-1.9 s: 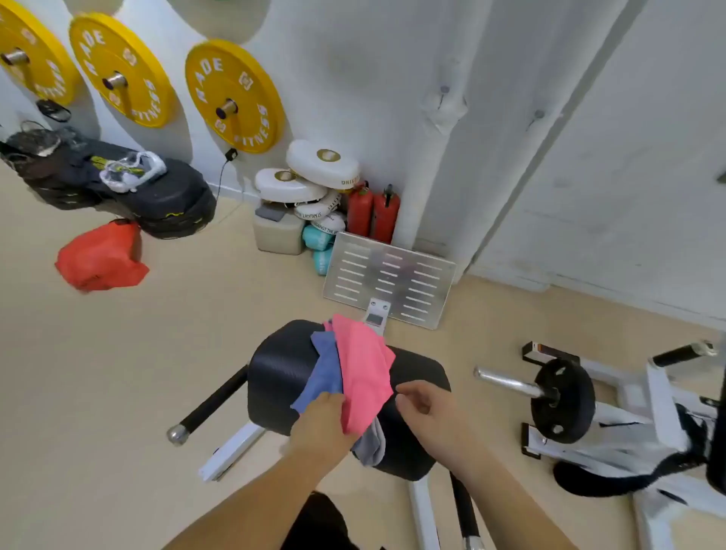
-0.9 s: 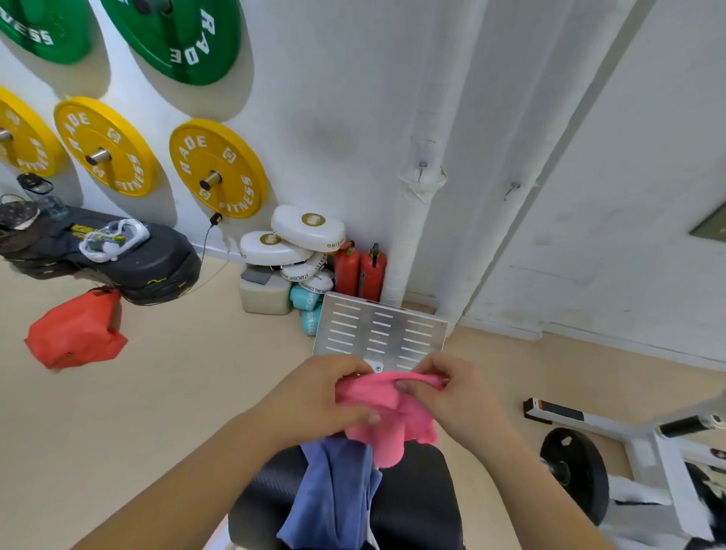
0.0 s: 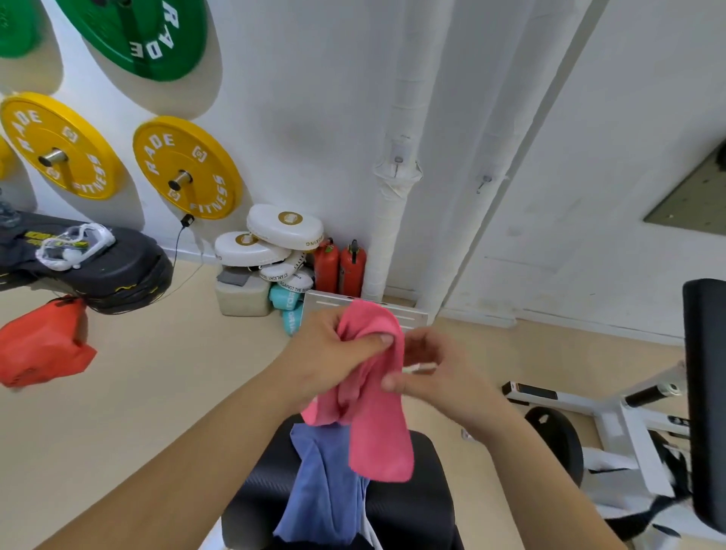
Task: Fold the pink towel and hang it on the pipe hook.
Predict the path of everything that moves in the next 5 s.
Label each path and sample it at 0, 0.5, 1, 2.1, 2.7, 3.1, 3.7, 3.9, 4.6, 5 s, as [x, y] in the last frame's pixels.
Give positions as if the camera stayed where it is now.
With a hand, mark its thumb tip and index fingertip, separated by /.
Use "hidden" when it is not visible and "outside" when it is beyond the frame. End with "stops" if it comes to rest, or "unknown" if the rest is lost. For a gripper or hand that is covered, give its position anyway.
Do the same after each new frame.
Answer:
pink towel: [368, 389] [347, 366] [349, 320] outside [344, 522] [341, 483] [338, 496] [341, 489] stops
left hand: [384, 338]/[382, 335] [316, 299]/[325, 300] [269, 284]/[288, 282] outside [283, 436]/[283, 454] [295, 406]/[294, 416] [304, 430]/[301, 434] [299, 436]/[300, 434] [308, 437]/[303, 439] [297, 441]/[304, 439]
right hand: [378, 383]/[394, 349] [432, 339]/[415, 334] [442, 351]/[429, 333] outside [439, 482]/[427, 483] [417, 444]/[410, 445] [406, 469]/[401, 468] [412, 461]/[409, 452] [413, 453]/[407, 439] [412, 454]/[406, 451]

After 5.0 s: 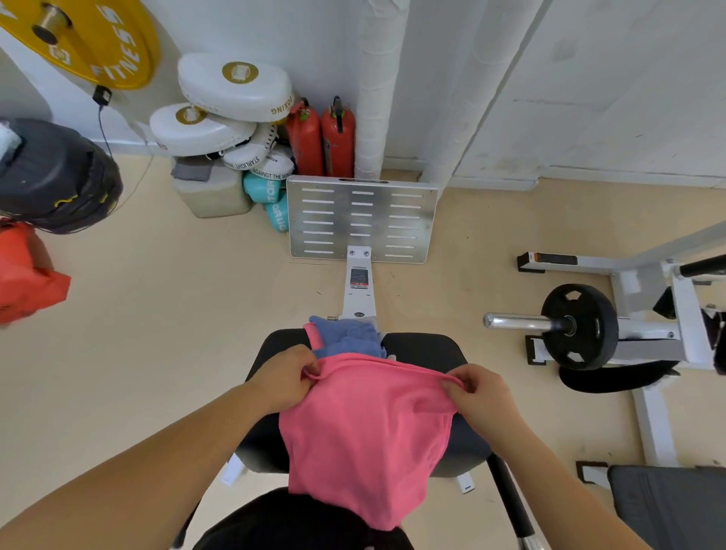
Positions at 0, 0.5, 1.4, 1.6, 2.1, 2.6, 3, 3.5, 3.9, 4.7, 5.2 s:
pink towel: [368, 433] [396, 457] [462, 477] [437, 400] [393, 428] [385, 549] [379, 485] [373, 448] [369, 453] [244, 460] [256, 439]
left hand: [308, 381]/[316, 380] [317, 400]/[328, 397] [302, 429]/[281, 394] [278, 315]/[251, 303] [256, 463]/[256, 464] outside [277, 464]/[281, 466] [294, 409]/[297, 403] [301, 435]/[287, 435] [168, 416]/[167, 432] [273, 426]/[271, 414]
right hand: [449, 385]/[442, 384] [486, 424]/[481, 419] [654, 456]/[608, 408] [653, 393]/[601, 342] [513, 460]/[509, 459] [499, 549]/outside [468, 460]/[464, 463] [454, 422]/[446, 421] [453, 438]/[455, 442] [321, 424]/[323, 424] [308, 430]/[302, 416]

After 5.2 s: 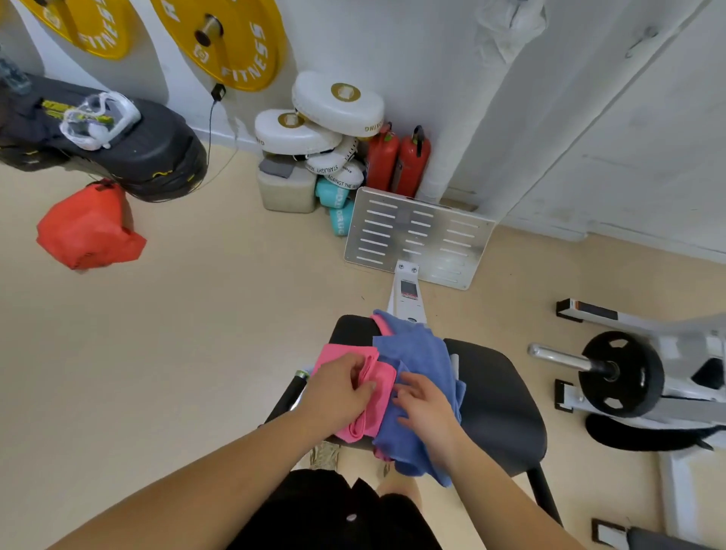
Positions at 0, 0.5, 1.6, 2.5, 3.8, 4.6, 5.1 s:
pink towel: [354, 388] [357, 389] [370, 376] [370, 376] [210, 379] outside outside
left hand: [371, 380]/[367, 371] [371, 395]/[378, 395] [379, 397]/[377, 386] [373, 416]/[378, 378] [156, 418]/[166, 366] outside outside
right hand: [396, 391]/[393, 378] [404, 390]/[396, 379] [394, 390]/[395, 356] [390, 390]/[364, 359] [242, 375]/[260, 338] outside outside

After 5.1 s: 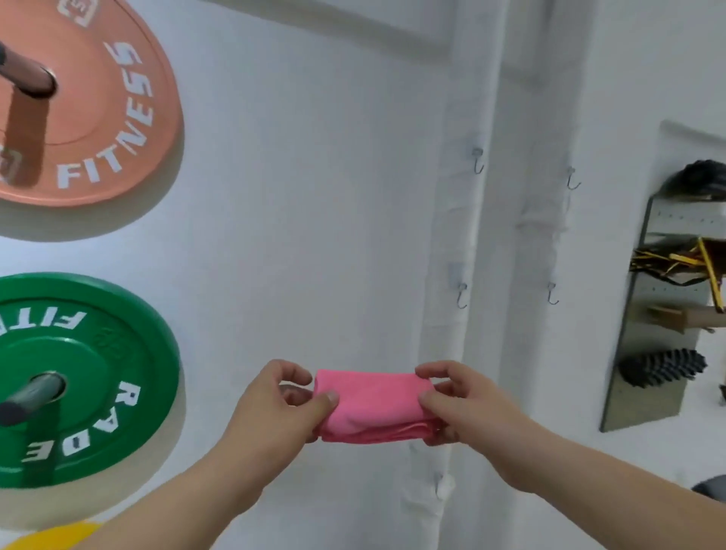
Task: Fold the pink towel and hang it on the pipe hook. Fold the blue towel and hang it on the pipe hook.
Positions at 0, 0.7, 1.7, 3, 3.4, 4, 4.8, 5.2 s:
pink towel: [375, 406] [470, 146] [491, 171] [486, 170] hidden hidden hidden hidden
left hand: [334, 394]/[314, 380] [442, 160]/[452, 136] [485, 169]/[484, 171] [433, 254]/[435, 250] [382, 468]/[388, 473] outside unknown
right hand: [422, 399]/[413, 379] [488, 163]/[494, 139] [500, 159]/[491, 169] [446, 262]/[445, 253] [414, 457]/[414, 450] outside unknown

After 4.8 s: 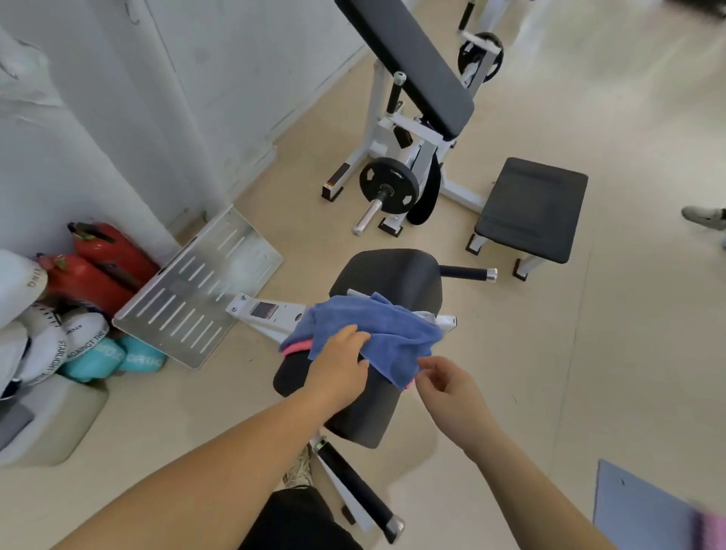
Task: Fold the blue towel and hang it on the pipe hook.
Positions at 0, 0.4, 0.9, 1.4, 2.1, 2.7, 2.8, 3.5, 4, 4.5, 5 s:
blue towel: [374, 333] [375, 330] [428, 357] [437, 394] [422, 399] [404, 290] [407, 256] [478, 339] [482, 355] [416, 337] [366, 343]
left hand: [370, 353]/[367, 329] [372, 349]/[368, 348] [470, 380]/[470, 376] [421, 473]/[444, 459] [458, 411]/[482, 438] [340, 329]/[352, 327] [298, 303]/[299, 276] [454, 451]/[468, 441] [456, 455]/[470, 447] [349, 406]/[362, 399] [268, 380]/[278, 383]
right hand: [421, 374]/[416, 366] [427, 355]/[421, 360] [467, 409]/[464, 392] [498, 357]/[487, 346] [422, 424]/[384, 414] [429, 179]/[441, 168] [421, 102]/[417, 92] [516, 260]/[504, 277] [503, 276]/[499, 297] [413, 253]/[418, 271] [349, 264]/[352, 270]

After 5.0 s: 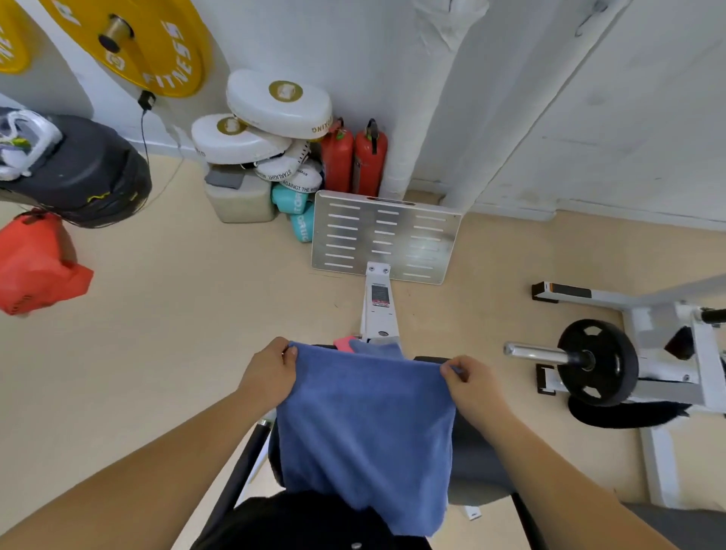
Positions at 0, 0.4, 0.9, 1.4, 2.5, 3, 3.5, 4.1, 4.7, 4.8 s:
blue towel: [366, 433] [367, 426] [367, 420] [366, 412] [372, 423] [446, 538] outside [547, 491] outside outside
left hand: [289, 347]/[292, 357] [306, 365]/[308, 352] [308, 371]/[320, 357] [314, 352]/[320, 344] [348, 375]/[355, 349] [445, 465]/[454, 462] outside [383, 517]/[381, 510] outside outside
right hand: [447, 372]/[442, 378] [426, 367]/[426, 372] [420, 364]/[424, 365] [416, 362]/[421, 360] [381, 372]/[395, 377] [452, 489]/[453, 485] outside outside/[711, 465] outside outside

